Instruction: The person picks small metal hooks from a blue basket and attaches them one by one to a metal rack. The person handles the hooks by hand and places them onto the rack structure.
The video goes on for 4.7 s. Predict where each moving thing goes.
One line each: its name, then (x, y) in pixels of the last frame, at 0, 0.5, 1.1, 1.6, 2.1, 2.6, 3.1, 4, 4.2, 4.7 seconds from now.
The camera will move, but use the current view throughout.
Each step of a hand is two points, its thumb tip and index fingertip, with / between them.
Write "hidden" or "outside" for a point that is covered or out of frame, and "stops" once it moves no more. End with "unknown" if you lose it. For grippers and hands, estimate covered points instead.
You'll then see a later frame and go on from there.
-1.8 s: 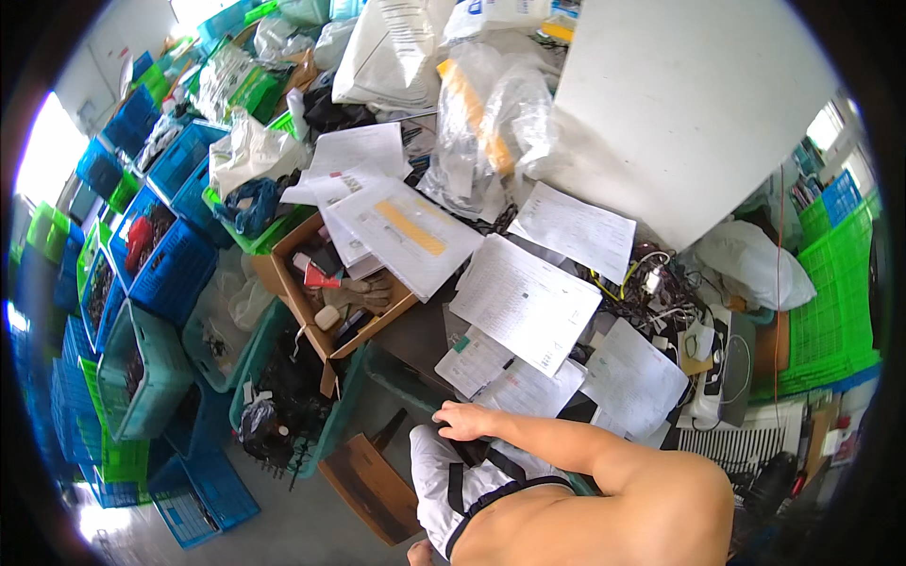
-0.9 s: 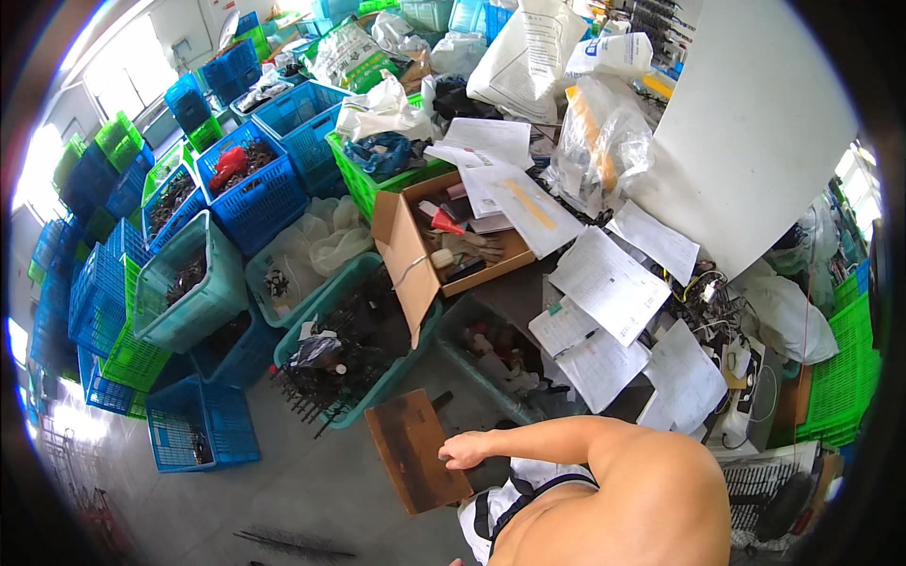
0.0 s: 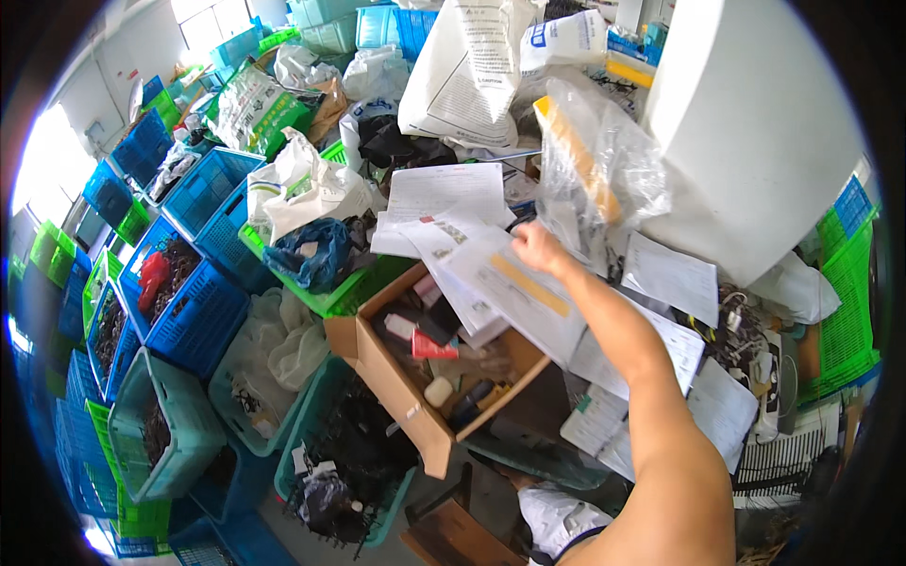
white printed paper sheet: (442, 197) (442, 197) (442, 197) (429, 200) (421, 206) (417, 205) (419, 213) (422, 217) (422, 215) (423, 204)
crumpled paper slips: hidden hidden (505, 195) (514, 185) (515, 179) (526, 165) (521, 176) stops
left hand: outside (420, 325)/(424, 310) (498, 230)/(497, 213) (507, 219)/(501, 211) (492, 216)/(487, 209) (498, 215)/(494, 210) (501, 242)/(493, 214) (506, 248)/(500, 241) (506, 247)/(499, 241) (454, 200)/(464, 178)
right hand: (513, 247)/(516, 243) (515, 205)/(522, 188) (511, 205)/(524, 195) (515, 193)/(528, 196) (502, 202)/(519, 195) (533, 177)/(540, 186) (523, 191)/(535, 193) (566, 226)/(559, 222) (570, 227)/(565, 223) (559, 232)/(555, 225)

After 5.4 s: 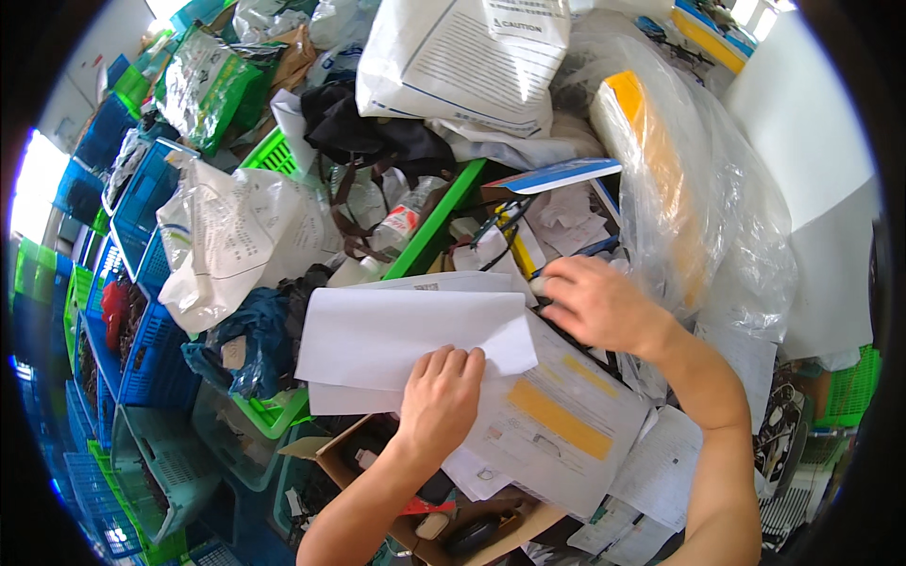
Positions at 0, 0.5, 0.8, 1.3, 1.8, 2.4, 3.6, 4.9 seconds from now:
gray finger sleeve: (539, 286) (376, 344) (318, 443) hidden hidden hidden hidden hidden
white printed paper sheet: (411, 337) (426, 235) stops
blue plastic bag: (246, 345) (246, 345) (246, 345) (256, 324) (254, 328) (259, 319) (262, 556) (262, 556)
left hand: (470, 378)/(476, 360) (524, 488)/(517, 474) outside outside outside outside outside unknown
right hand: (555, 311)/(548, 291) (394, 382)/(382, 354) (341, 454)/(319, 440) (298, 325)/(282, 312) (290, 366)/(278, 328) (281, 305)/(288, 293) outside unknown

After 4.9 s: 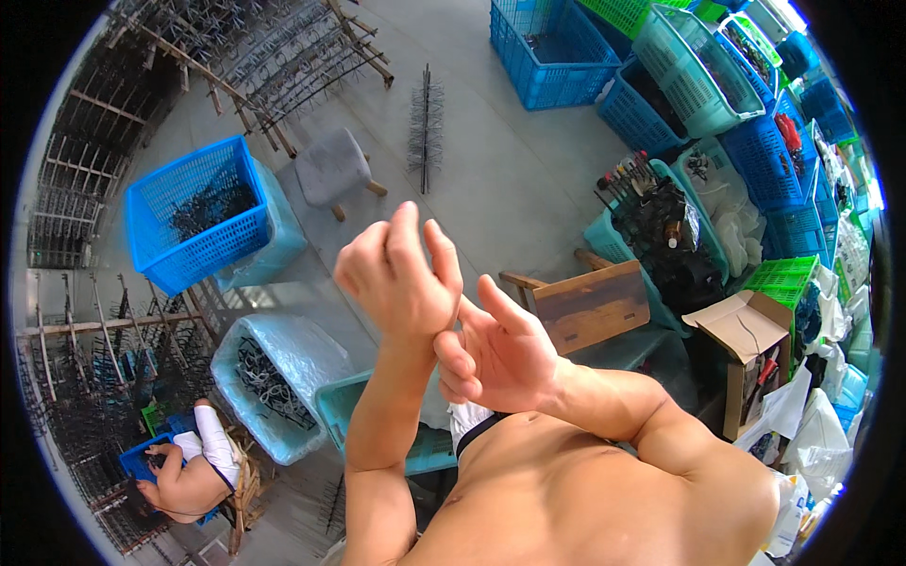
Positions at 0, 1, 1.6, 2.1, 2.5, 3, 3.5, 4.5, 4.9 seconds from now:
gray finger sleeve: hidden (231, 175) (226, 113) (197, 83) (168, 88) (179, 66) (230, 33) (273, 111) hidden
left hand: (425, 224)/(404, 202) (241, 179)/(225, 163) (232, 115)/(221, 111) (195, 88)/(198, 79) (165, 91)/(172, 82) (184, 64)/(185, 59) (220, 36)/(233, 30) (280, 115)/(276, 110) (288, 129)/(285, 132)
right hand: (493, 274)/(420, 290) (194, 20)/(163, 50) (255, 24)/(215, 59) (235, 44)/(202, 69) (198, 52)/(170, 78) (208, 41)/(174, 61) (248, 14)/(238, 28) (274, 108)/(274, 114) (284, 130)/(285, 135)

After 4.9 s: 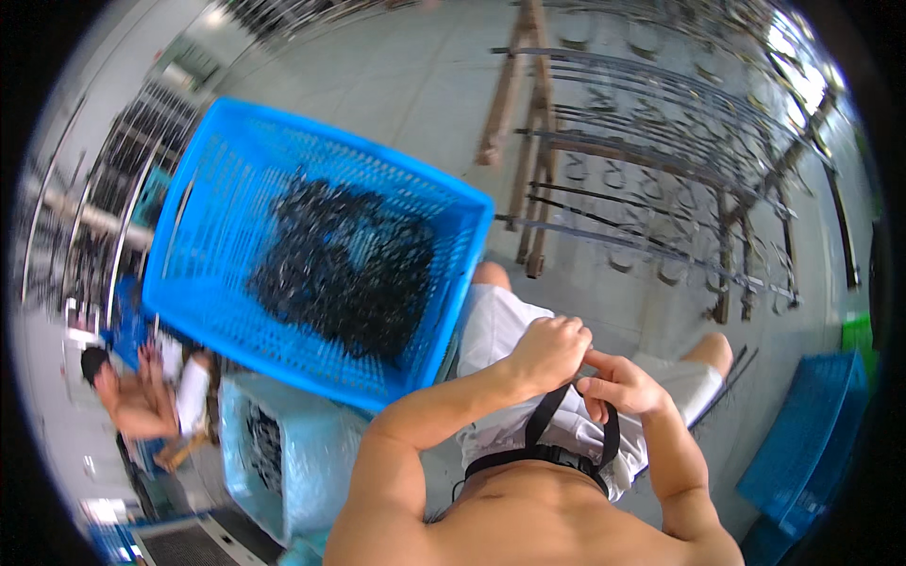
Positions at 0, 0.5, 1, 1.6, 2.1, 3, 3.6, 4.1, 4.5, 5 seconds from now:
dark eyeglass frame: hidden hidden hidden hidden hidden (437, 278) (459, 283) (591, 227) (583, 218) (579, 220)
dark eyeglass frame: hidden hidden hidden hidden hidden hidden (419, 280) (476, 250) (528, 259) (542, 268)
left hand: (585, 352)/(574, 347) (573, 378)/(568, 368) (535, 407)/(522, 405) (473, 286)/(482, 296) (395, 248)/(395, 250) (440, 325)/(446, 305) (426, 287)/(419, 258) (477, 248)/(473, 236) (527, 224)/(536, 226) (545, 229)/(549, 229)
right hand: (580, 385)/(570, 379) (556, 398)/(555, 402) (602, 364)/(600, 367) (729, 345)/(730, 334) (610, 372)/(617, 370) (457, 284)/(456, 284) (457, 284)/(457, 273) (601, 239)/(604, 228) (594, 231)/(593, 222) (592, 234)/(594, 223)

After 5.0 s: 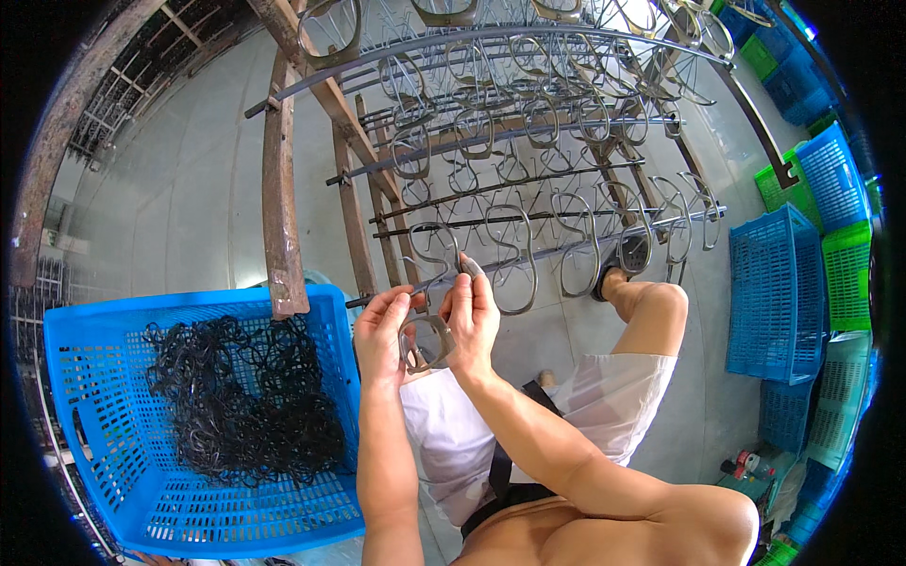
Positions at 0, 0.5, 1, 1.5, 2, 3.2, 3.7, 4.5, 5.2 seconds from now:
dark eyeglass frame: (439, 263) (419, 271) (427, 268) (424, 269) (442, 281) (624, 317) (722, 218) (704, 198) (693, 198)
dark eyeglass frame: (422, 340) (428, 340) (423, 336) (430, 334) (417, 285) hidden hidden hidden hidden
left hand: (404, 295)/(409, 290) (405, 300)/(411, 295) (411, 295)/(414, 294) (414, 297)/(413, 299) (419, 249)/(425, 246) (312, 403)/(312, 409) (291, 396)/(293, 401) (311, 383)/(305, 385) (286, 368)/(297, 374)
right hand: (460, 275)/(458, 256) (429, 299)/(439, 267) (441, 293)/(449, 261) (439, 311)/(446, 264) (451, 283)/(453, 256) (641, 298)/(629, 281) (732, 230)/(725, 222) (715, 204)/(709, 200) (702, 201)/(692, 195)

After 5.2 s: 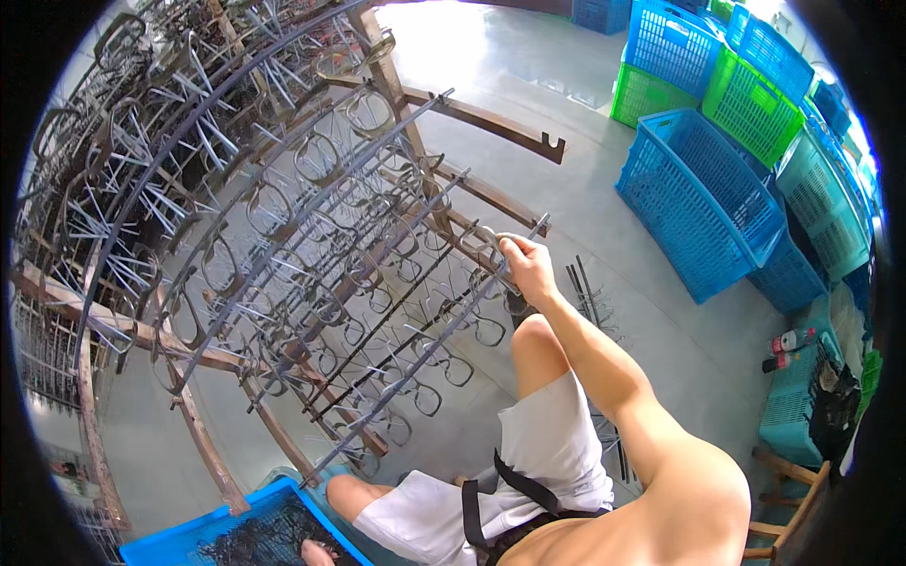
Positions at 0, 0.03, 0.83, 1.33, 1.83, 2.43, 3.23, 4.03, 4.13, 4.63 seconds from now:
dark eyeglass frame: hidden hidden (407, 484) (425, 450) (439, 412) (479, 288) (474, 280) (468, 283) (469, 285) (461, 294)
dark eyeglass frame: hidden hidden (397, 494) (387, 469) (427, 497) (471, 491) (473, 486) (468, 470) (470, 462) (464, 457)
left hand: (301, 537)/(312, 538) (298, 538)/(311, 538) (366, 499)/(354, 485) (402, 478)/(370, 462) (445, 476)/(422, 482) (458, 463)/(462, 465) (479, 482)/(489, 473) (473, 481)/(462, 468) (473, 478)/(462, 466) (455, 471)/(448, 463)
right hand: (505, 242)/(497, 241) (503, 243)/(496, 242) (449, 460)/(426, 424) (462, 424)/(450, 405) (504, 438)/(449, 404) (496, 276)/(489, 275) (486, 267)/(478, 261) (483, 268)/(475, 266) (482, 269)/(474, 266) (472, 290)/(469, 277)

